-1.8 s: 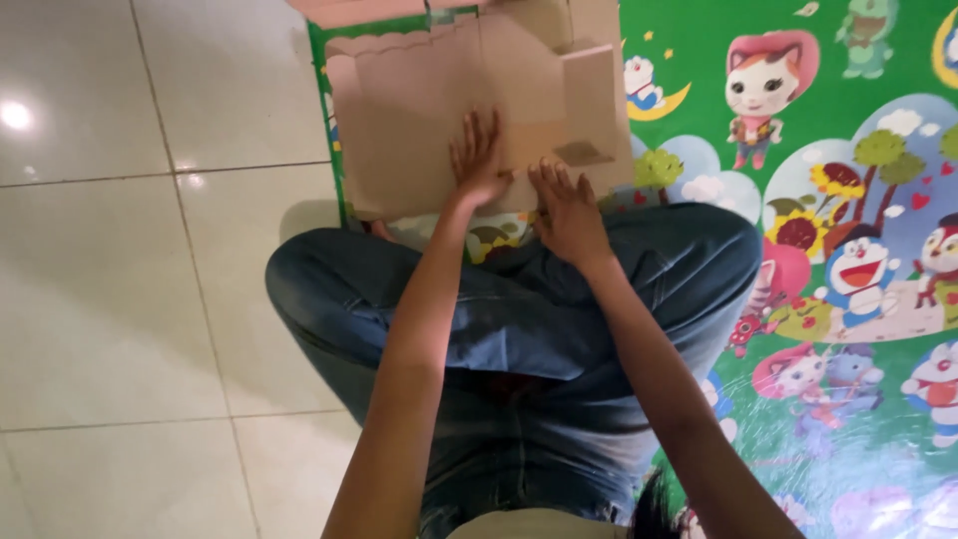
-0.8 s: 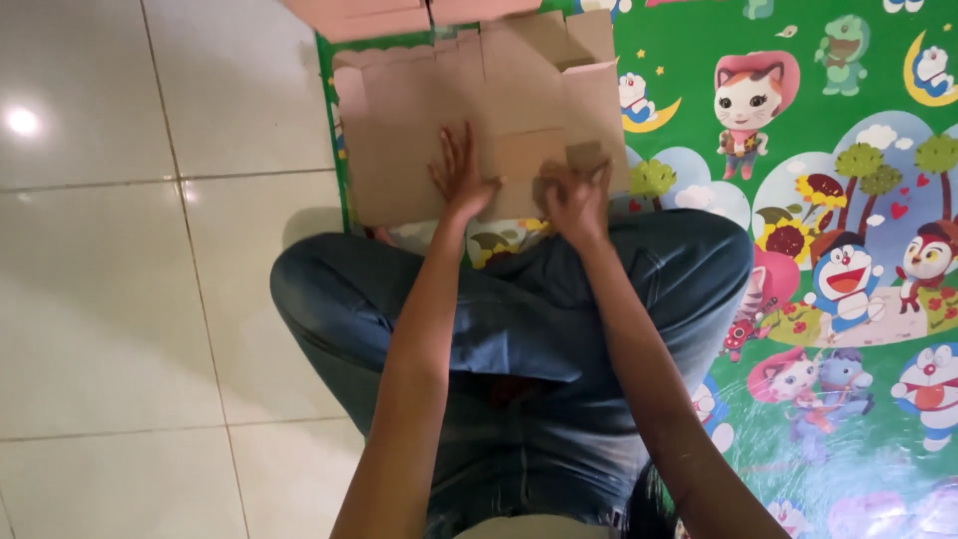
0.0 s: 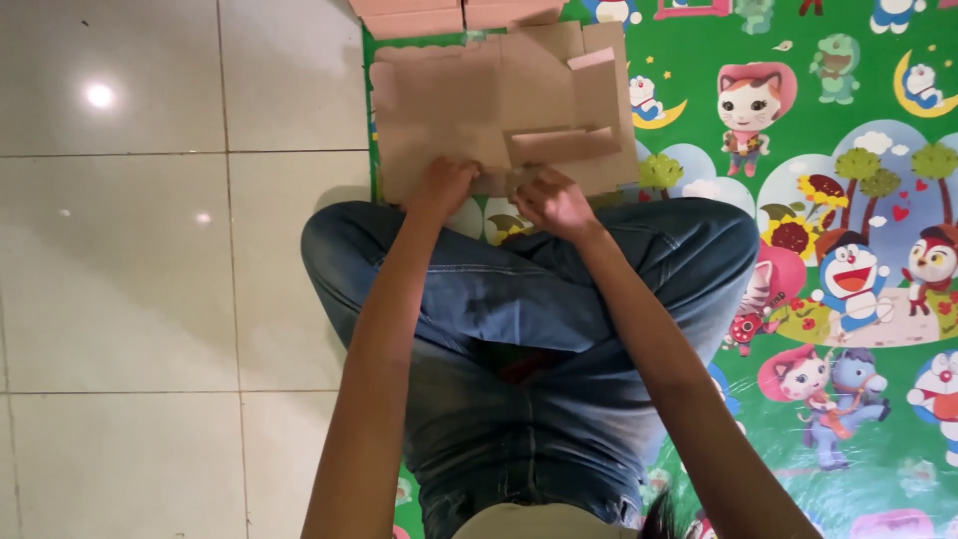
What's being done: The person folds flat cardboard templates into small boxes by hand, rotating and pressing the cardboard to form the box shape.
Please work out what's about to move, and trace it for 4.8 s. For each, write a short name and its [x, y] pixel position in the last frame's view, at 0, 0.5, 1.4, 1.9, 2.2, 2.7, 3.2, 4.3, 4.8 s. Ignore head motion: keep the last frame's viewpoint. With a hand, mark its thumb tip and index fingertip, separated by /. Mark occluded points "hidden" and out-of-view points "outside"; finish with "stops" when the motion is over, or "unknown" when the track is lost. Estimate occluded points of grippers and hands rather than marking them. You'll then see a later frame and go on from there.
left hand: [475, 170]/[477, 161] [478, 173]/[462, 133] [485, 181]/[452, 124] [468, 203]/[452, 142] [458, 186]/[459, 161] [458, 205]/[467, 170] [474, 181]/[473, 187] [470, 158]/[441, 120] [447, 189]/[451, 142]
right hand: [511, 193]/[518, 184] [504, 199]/[496, 174] [496, 216]/[486, 179] [501, 197]/[493, 171] [504, 199]/[491, 172] [506, 203]/[491, 170] [505, 201]/[493, 174] [479, 206]/[465, 172] [475, 222]/[470, 182]

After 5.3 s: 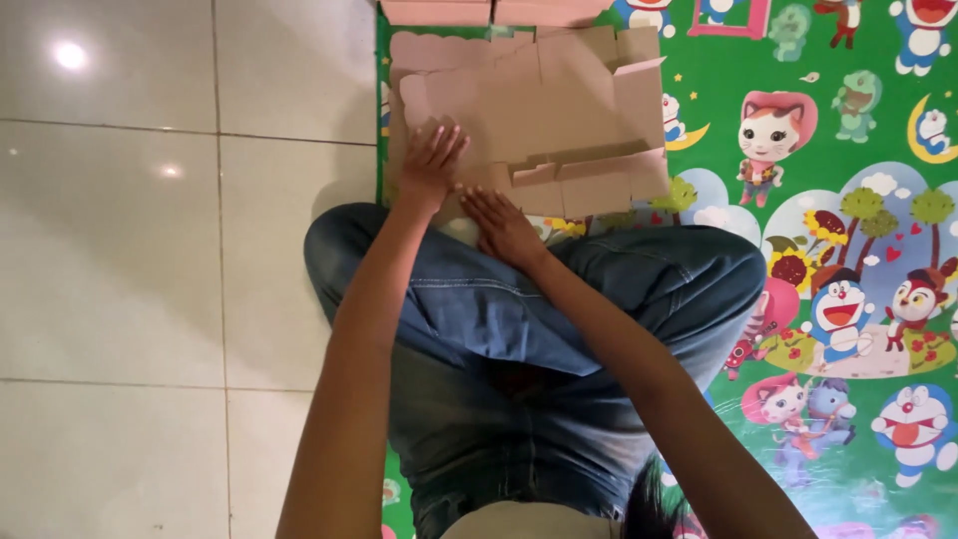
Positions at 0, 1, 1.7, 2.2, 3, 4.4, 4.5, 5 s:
brown cardboard box template: [531, 117] [549, 123] [546, 124] [544, 127] [545, 119] [537, 116] [536, 110] [542, 97]
left hand: [467, 186]/[468, 141] [431, 198]/[448, 161] [441, 176]/[445, 175] [443, 210]/[444, 172] [430, 183]/[421, 130] [433, 177]/[369, 91] [430, 175]/[359, 94] [523, 205]/[511, 164]
right hand: [477, 233]/[458, 202] [485, 218]/[480, 179] [483, 219]/[479, 179] [482, 218]/[478, 178] [480, 221]/[475, 180] [479, 213]/[472, 173] [476, 212]/[470, 173] [666, 101]/[678, 77]

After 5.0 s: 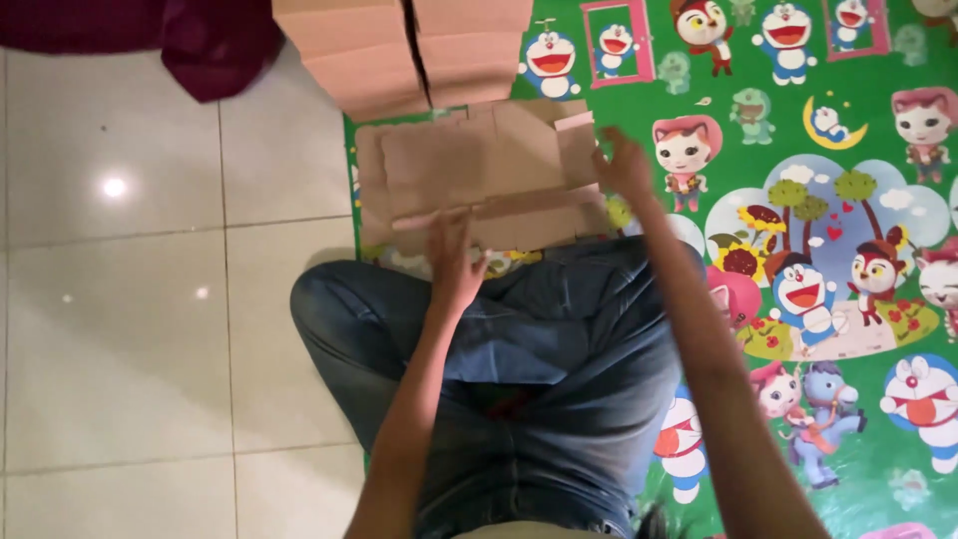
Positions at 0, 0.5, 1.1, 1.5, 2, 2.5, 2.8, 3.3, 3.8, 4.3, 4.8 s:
left hand: [490, 254]/[473, 221] [529, 240]/[516, 200] [519, 255]/[502, 212] [509, 270]/[497, 226] [518, 267]/[503, 218] [520, 261]/[506, 210] [520, 260]/[505, 211] [514, 195]/[501, 182] [515, 195]/[514, 172] stops
right hand: [593, 154]/[597, 135] [559, 162]/[572, 152] [566, 173]/[561, 156] [544, 189]/[551, 167] [533, 163]/[520, 112] [538, 158]/[527, 126] [535, 172]/[531, 152] [525, 187]/[525, 174] [512, 194]/[527, 174] [511, 195]/[525, 172] [512, 192]/[517, 162]

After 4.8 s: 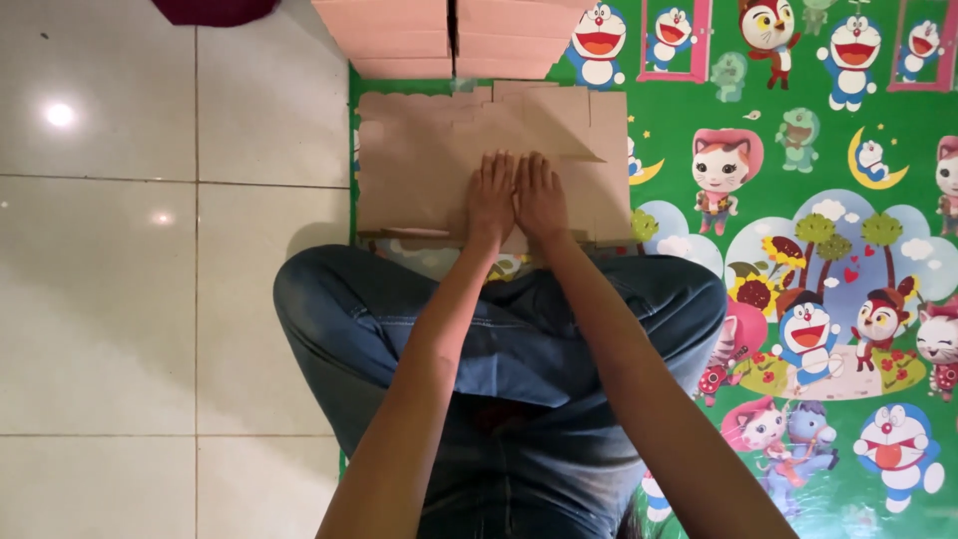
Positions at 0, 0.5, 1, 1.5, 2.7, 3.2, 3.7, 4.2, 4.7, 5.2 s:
brown cardboard box template: [485, 171] [483, 182] [489, 176] [515, 172] [498, 192] [496, 199] [509, 161] [505, 188] [506, 177] [518, 188]
left hand: [514, 188]/[511, 157] [511, 198]/[509, 164] [512, 178]/[514, 157] [535, 233]/[515, 191] [481, 227]/[472, 162] [466, 227]/[476, 162] [446, 189]/[426, 173] [420, 174]/[380, 135] [406, 164]/[389, 125] [406, 172]/[398, 157]
right hand: [513, 186]/[523, 154] [511, 194]/[516, 164] [513, 180]/[522, 154] [523, 167]/[499, 107] [470, 188]/[474, 163] [470, 204]/[478, 170] [476, 119]/[479, 95] [453, 167]/[445, 110] [459, 175]/[450, 115] [466, 167]/[449, 101]

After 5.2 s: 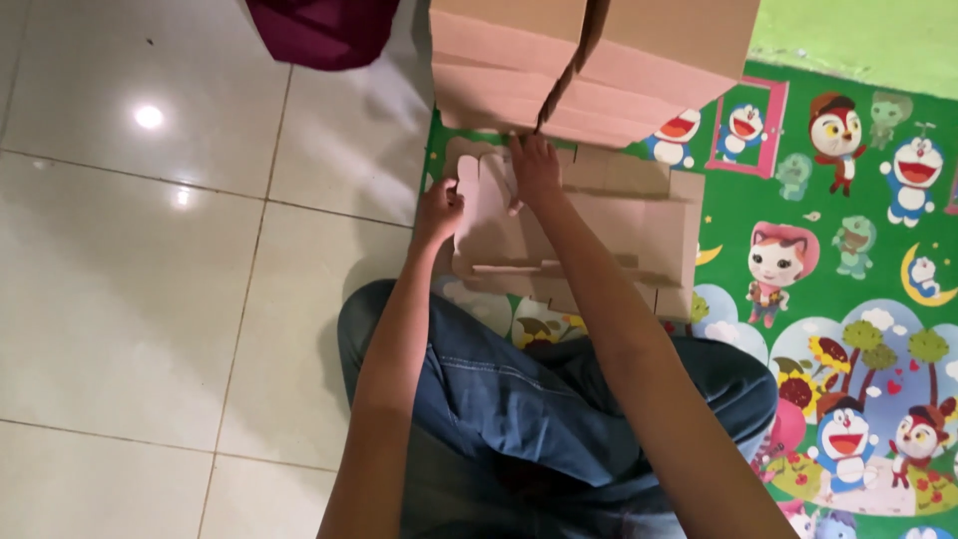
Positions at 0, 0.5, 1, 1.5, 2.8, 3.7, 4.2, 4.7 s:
brown cardboard box template: [566, 231] [555, 229] [548, 222] [549, 215] [560, 219] [545, 247] [537, 255] [519, 249]
left hand: [462, 199]/[455, 183] [456, 208]/[452, 162] [452, 222]/[456, 190] [471, 221]/[474, 181] [478, 184]/[485, 157] [520, 300]/[518, 288] [537, 302]/[556, 276] [539, 304]/[549, 298]
right hand: [518, 203]/[513, 139] [506, 219]/[500, 184] [484, 217]/[483, 195] [479, 210]/[480, 181] [642, 290]/[645, 272] [629, 299]/[636, 288] [610, 311]/[610, 290] [614, 292]/[614, 279]

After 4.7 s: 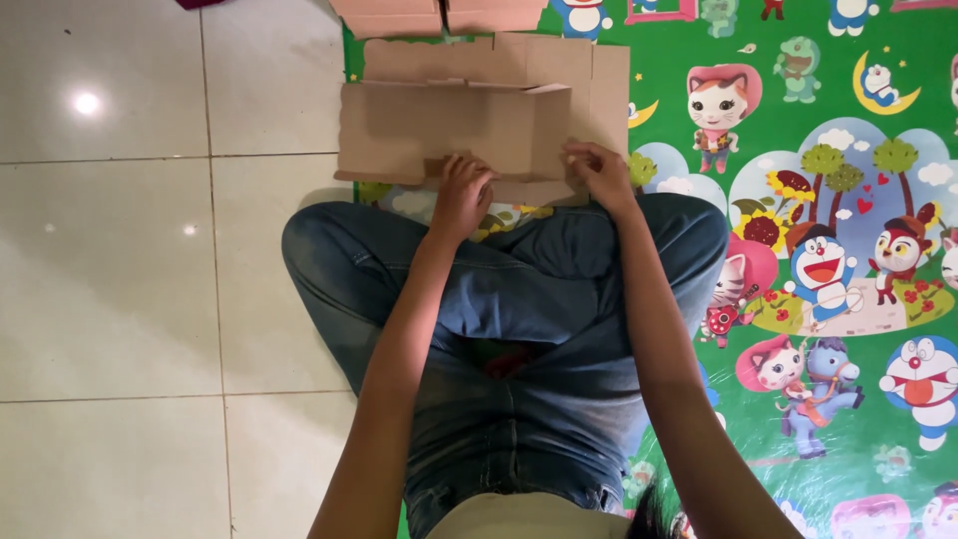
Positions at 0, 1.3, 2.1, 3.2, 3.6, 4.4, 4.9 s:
brown cardboard box template: [457, 132] [423, 150] [411, 150] [418, 156] [416, 156] [418, 157] [425, 151]
left hand: [490, 185]/[499, 177] [510, 189]/[504, 167] [491, 183]/[488, 181] [492, 185]/[497, 181] [487, 199]/[499, 177] [498, 202]/[505, 187] [500, 191]/[504, 185]
right hand: [569, 161]/[567, 148] [525, 179]/[523, 149] [480, 207]/[485, 203] [498, 208]/[501, 199] [498, 197]/[503, 206] [504, 188]/[523, 184] [517, 198]/[516, 194]

